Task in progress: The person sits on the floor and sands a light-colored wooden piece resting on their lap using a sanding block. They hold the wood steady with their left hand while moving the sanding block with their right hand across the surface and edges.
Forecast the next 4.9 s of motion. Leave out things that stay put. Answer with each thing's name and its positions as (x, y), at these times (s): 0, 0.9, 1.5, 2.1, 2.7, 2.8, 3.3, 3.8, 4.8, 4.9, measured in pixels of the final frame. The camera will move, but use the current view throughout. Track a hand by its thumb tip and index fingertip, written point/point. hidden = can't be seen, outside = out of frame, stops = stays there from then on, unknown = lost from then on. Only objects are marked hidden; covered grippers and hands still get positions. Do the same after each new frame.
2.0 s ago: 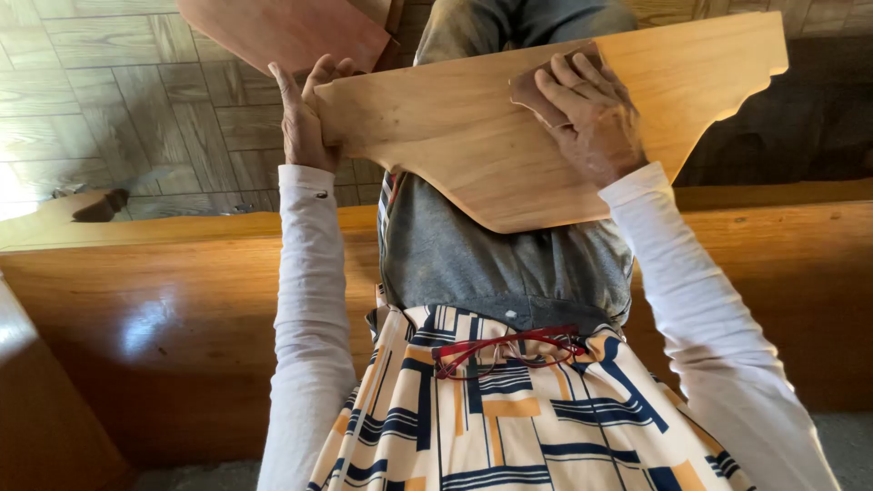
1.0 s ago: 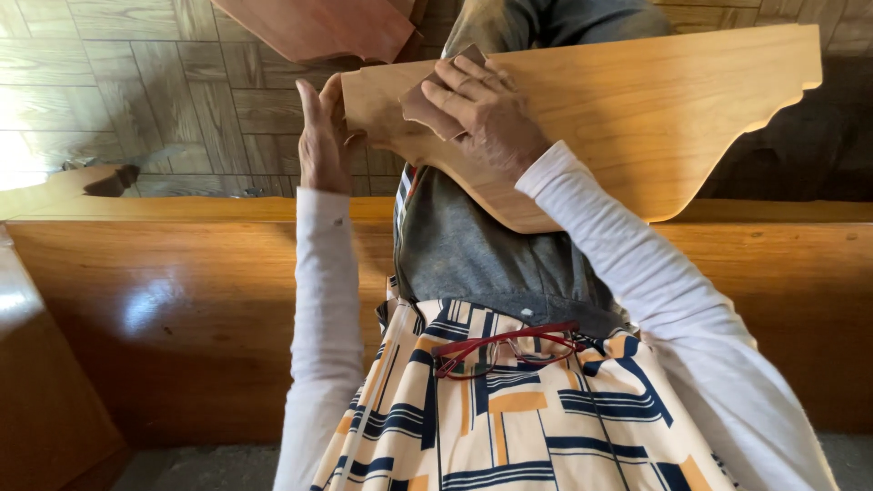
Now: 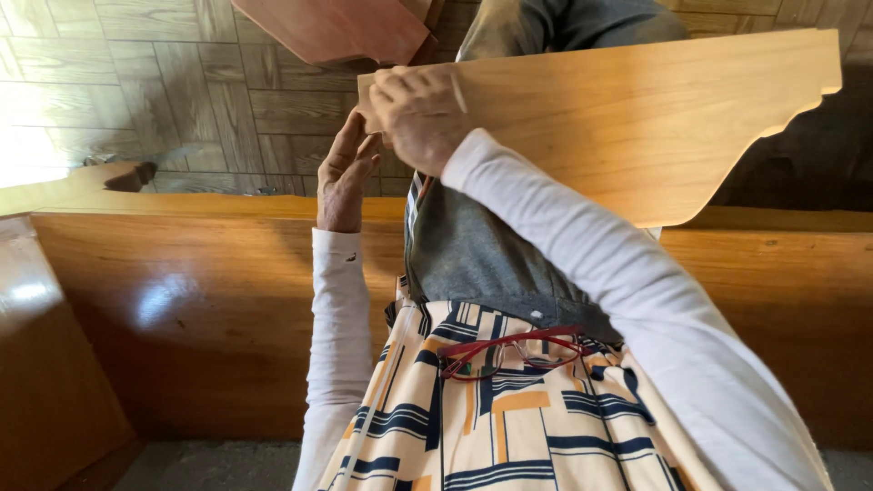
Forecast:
brown sanding block: (416, 95) (419, 88) (513, 97) (578, 135) (424, 121) (461, 133) (472, 135) (557, 168) (761, 109) (760, 112)
left hand: (371, 159)/(356, 114) (362, 160)/(358, 116) (376, 141)/(359, 109) (375, 144)/(364, 112) (366, 156)/(362, 112) (369, 147)/(365, 111) (361, 156)/(369, 106) (349, 163)/(361, 113) (503, 112)/(492, 63) (503, 109)/(495, 64)
right hand: (380, 104)/(375, 88) (391, 92)/(384, 75) (486, 96)/(471, 86) (557, 146)/(545, 120) (381, 146)/(380, 118) (429, 165)/(421, 135) (424, 157)/(429, 148) (531, 180)/(518, 158) (716, 105)/(732, 90) (704, 96)/(732, 99)

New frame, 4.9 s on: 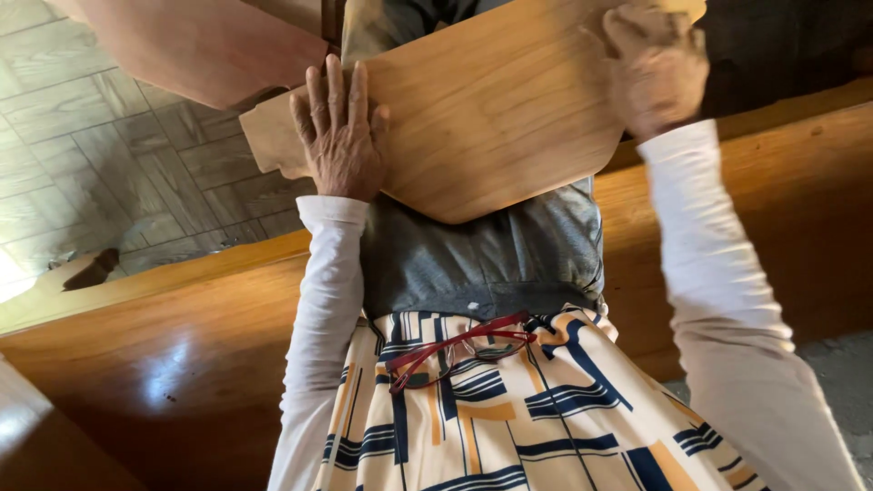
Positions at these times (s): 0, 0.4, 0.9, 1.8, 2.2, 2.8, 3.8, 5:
brown sanding block: (641, 34) (381, 139) (666, 2) outside outside (679, 5) (655, 58) (647, 80)
left hand: (384, 109)/(358, 67) (286, 86)/(289, 55) (368, 97)/(340, 59) stops
right hand: (581, 34)/(610, 29) (342, 175)/(320, 171) (627, 2)/outside (600, 28)/outside (599, 20)/outside (652, 12)/outside (635, 79)/(627, 57) (634, 91)/(622, 74)

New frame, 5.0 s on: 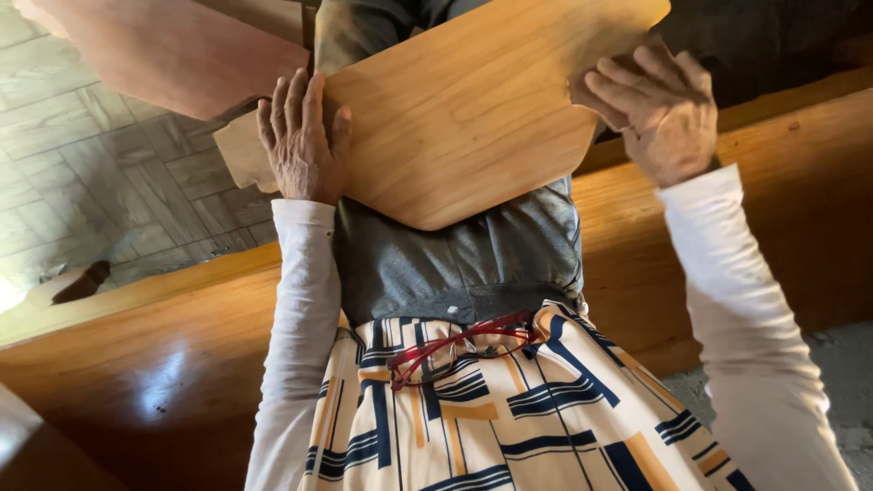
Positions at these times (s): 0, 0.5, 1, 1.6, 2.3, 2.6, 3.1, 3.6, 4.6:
light-colored shaped wooden board: (453, 109) (453, 107) (464, 103) (457, 96) (473, 97) (457, 103) (472, 100) (458, 93) (475, 106)
brown sanding block: (621, 82) (594, 87) (635, 36) (793, 88) outside (573, 19) (316, 149) outside (272, 130)
left hand: (345, 112)/(317, 76) (343, 110)/(317, 74) (351, 115)/(314, 67) (703, 90)/(692, 73) (340, 89)/(339, 45) (230, 127)/(212, 114) (207, 110)/(238, 89) (219, 113)/(251, 104) (193, 134)/(244, 102)
right hand: (609, 93)/(596, 77) (552, 95)/(564, 84) (573, 15)/outside (781, 90)/(786, 55) outside (549, 60)/(536, 12) (322, 173)/(272, 169) outside (275, 171)/(241, 146)

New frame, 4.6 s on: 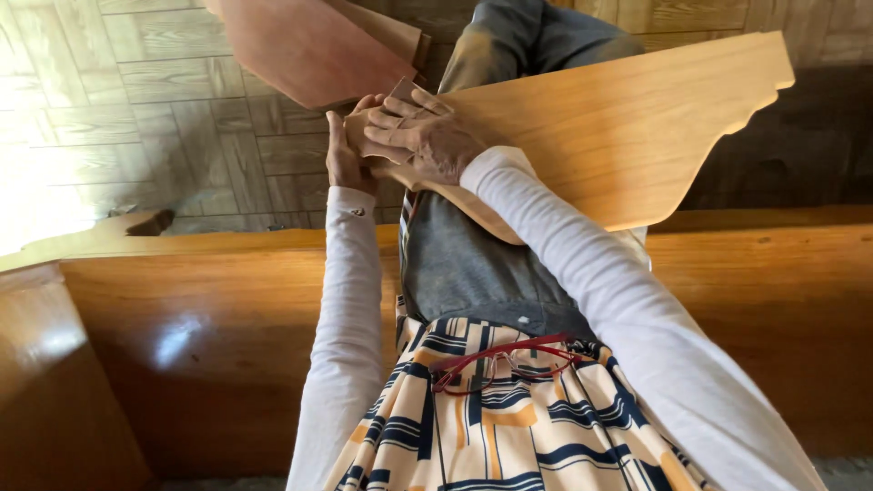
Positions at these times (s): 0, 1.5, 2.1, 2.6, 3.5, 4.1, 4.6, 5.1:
light-colored shaped wooden board: (573, 143) (572, 137) (574, 132) (567, 134) (548, 129) stops
brown sanding block: (396, 123) (371, 119) (360, 126) (689, 73) (641, 112) (747, 97) (769, 101) (658, 167)
left hand: (329, 111)/(376, 96) (297, 118)/(373, 96) (290, 127)/(354, 114) (386, 108)/(341, 80) (345, 91)/(354, 95) (350, 90)/(368, 95) (356, 93)/(380, 98) (358, 90)/(391, 93)
right hand: (386, 157)/(365, 130) (371, 171)/(338, 130) (342, 165)/(322, 142) (690, 107)/(656, 72) (617, 162)/(596, 119) (709, 123)/(726, 93) (731, 131)/(745, 98) (632, 197)/(617, 178)

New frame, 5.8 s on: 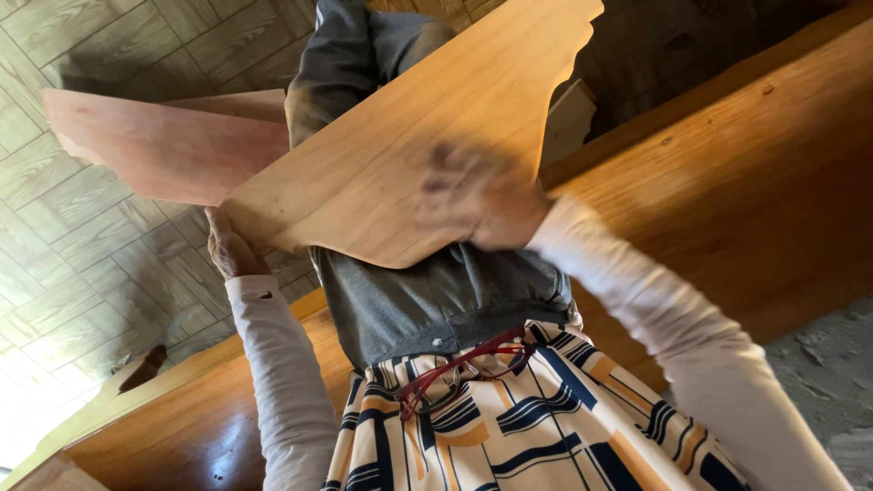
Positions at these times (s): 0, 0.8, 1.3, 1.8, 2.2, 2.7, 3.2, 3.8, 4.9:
brown sanding block: (453, 191) (509, 104) (347, 202) (247, 237) (474, 121) (444, 129) (250, 227) (305, 225) (527, 20)
left hand: (206, 209)/(259, 180) (172, 234)/(233, 187) (155, 246)/(219, 187) (155, 257)/(218, 193) (150, 253)/(223, 189) (144, 278)/(212, 205) (159, 279)/(220, 207) (167, 280)/(216, 214) (269, 184)/(224, 162)
right hand: (443, 220)/(419, 219) (516, 130)/(487, 129) (353, 233)/(335, 234) (251, 274)/(237, 266) (489, 144)/(457, 148) (444, 159)/(426, 146) (249, 262)/(245, 255) (305, 264)/(287, 256) (523, 45)/(557, 37)

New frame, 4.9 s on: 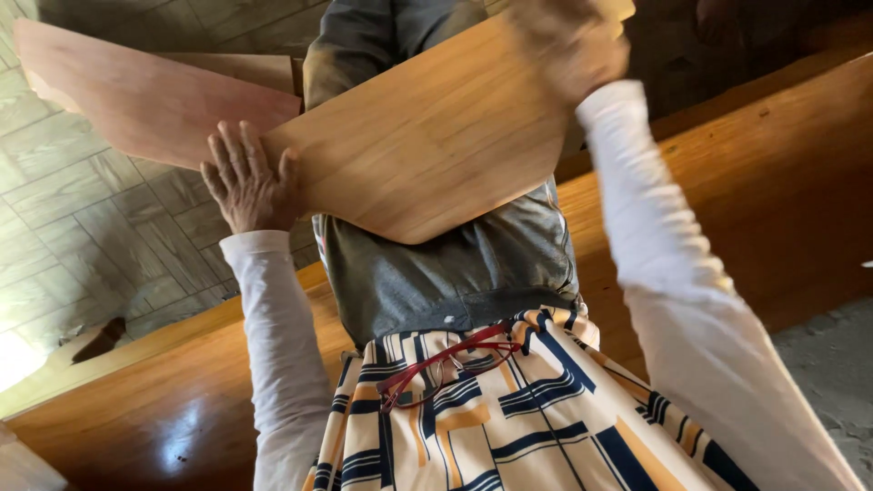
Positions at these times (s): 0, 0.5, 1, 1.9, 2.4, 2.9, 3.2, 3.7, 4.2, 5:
brown sanding block: (548, 20) (335, 183) (606, 16) (555, 86) (560, 75) (359, 209) (428, 208) (419, 220) (557, 122) (432, 197)
left hand: (290, 149)/(240, 122) (239, 159)/(230, 120) (277, 143)/(248, 115) (274, 138)/(251, 119) (249, 135)/(238, 114) (189, 140)/(225, 114) (228, 138)/(239, 113) (211, 136)/(235, 113) (273, 140)/(244, 116) (279, 140)/(251, 121)
right hand: (542, 44)/(575, 41) (320, 219)/(297, 209) (569, 18)/(575, 7) (534, 112)/(532, 86) (539, 102)/(541, 97) (362, 253)/(340, 245) (424, 246)/(402, 235) (413, 260)/(391, 244) (558, 153)/(533, 136) (454, 216)/(404, 221)

